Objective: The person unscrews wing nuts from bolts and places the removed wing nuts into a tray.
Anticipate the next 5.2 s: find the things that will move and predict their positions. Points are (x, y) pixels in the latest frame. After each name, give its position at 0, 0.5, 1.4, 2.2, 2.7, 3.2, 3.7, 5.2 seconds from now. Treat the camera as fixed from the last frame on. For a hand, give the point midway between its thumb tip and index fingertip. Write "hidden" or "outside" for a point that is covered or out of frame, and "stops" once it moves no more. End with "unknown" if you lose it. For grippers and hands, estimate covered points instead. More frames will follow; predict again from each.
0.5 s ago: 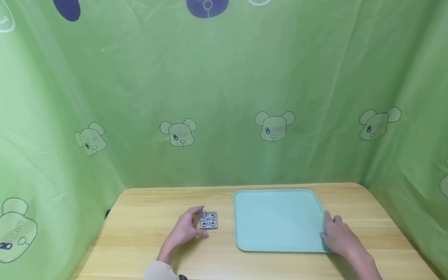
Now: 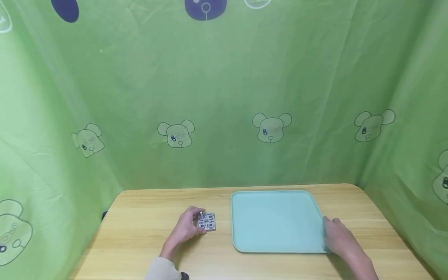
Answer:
mint green tray: (277, 222) (270, 221) (259, 219) (244, 217) (239, 216) stops
gray square block with bolt: (206, 222) (206, 224) (198, 231) (199, 228) (202, 227) (204, 225) (206, 223) (220, 219)
metal wing nut: (202, 216) (202, 219) (194, 226) (195, 222) (199, 221) (202, 219) (206, 216) (224, 215)
left hand: (216, 221) (216, 224) (208, 231) (208, 226) (214, 226) (214, 224) (216, 220) (231, 218)

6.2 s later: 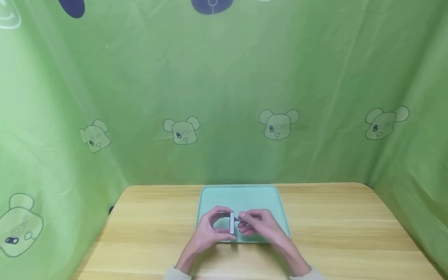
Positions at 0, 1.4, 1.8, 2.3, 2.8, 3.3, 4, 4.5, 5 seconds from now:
gray square block with bolt: (232, 223) (235, 223) (234, 217) (233, 214) (232, 218) (236, 221) (233, 218) stops

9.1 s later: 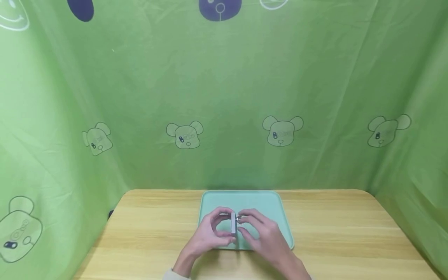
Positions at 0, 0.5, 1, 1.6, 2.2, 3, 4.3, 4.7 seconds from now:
right hand: (249, 223) (255, 216) (253, 222) (250, 222) (251, 220) (254, 222) (251, 224) (251, 219)

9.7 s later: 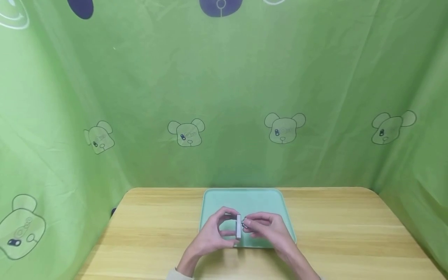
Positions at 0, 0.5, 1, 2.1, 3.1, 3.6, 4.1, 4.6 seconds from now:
right hand: (256, 218) (255, 219) (253, 223) (254, 214) (253, 224) (252, 225) (251, 226) (254, 218)

